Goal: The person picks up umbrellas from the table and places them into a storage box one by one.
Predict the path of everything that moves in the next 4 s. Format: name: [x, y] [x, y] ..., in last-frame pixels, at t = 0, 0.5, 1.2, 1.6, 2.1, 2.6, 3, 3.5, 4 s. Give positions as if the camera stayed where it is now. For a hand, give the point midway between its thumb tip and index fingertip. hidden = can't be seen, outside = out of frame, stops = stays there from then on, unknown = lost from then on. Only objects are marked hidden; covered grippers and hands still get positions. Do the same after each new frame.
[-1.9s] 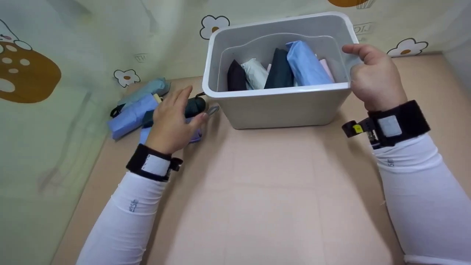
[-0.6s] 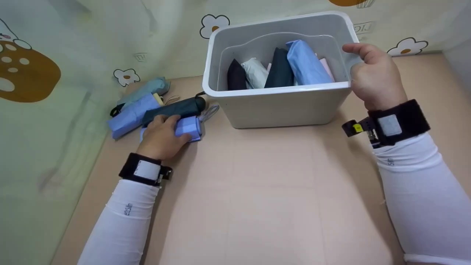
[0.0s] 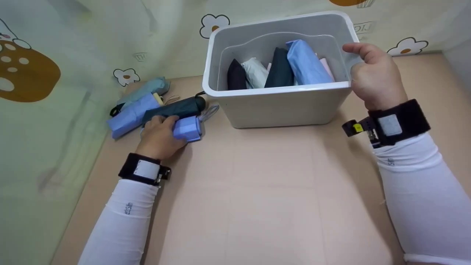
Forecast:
blue umbrella with blue handle: [172, 131] [173, 131] [173, 131] [173, 131] [172, 132] [173, 127] [170, 121] [174, 110] hidden
left hand: [178, 130] [178, 132] [178, 131] [178, 133] [178, 133] [178, 130] [177, 124] [183, 115] unknown

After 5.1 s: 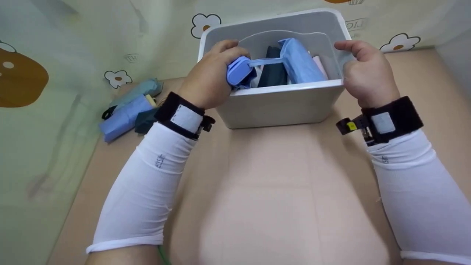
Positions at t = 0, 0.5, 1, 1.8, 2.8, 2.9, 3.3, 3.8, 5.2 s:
blue umbrella with blue handle: [234, 68] [235, 70] [236, 70] [239, 72] [250, 80] stops
left hand: [238, 71] [235, 72] [233, 73] [234, 71] [245, 76] [250, 78] [245, 89] [242, 77] [188, 103]

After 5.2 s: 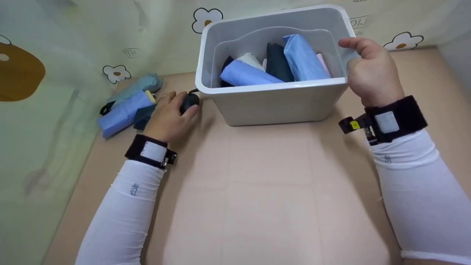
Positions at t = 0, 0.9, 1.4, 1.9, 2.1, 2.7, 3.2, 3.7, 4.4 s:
left hand: [189, 99] [178, 107] [176, 109] [175, 112] [174, 115] [175, 119] [174, 115] [167, 104] unknown

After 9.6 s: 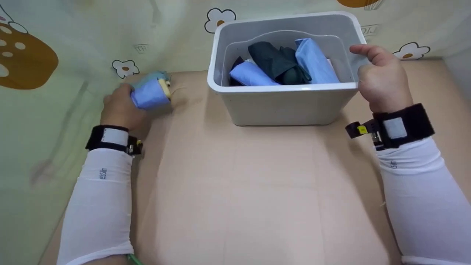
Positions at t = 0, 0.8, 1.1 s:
blue umbrella with cream handle: [137, 99] [158, 66] [185, 55]
left hand: [136, 103] [157, 70] [176, 59]

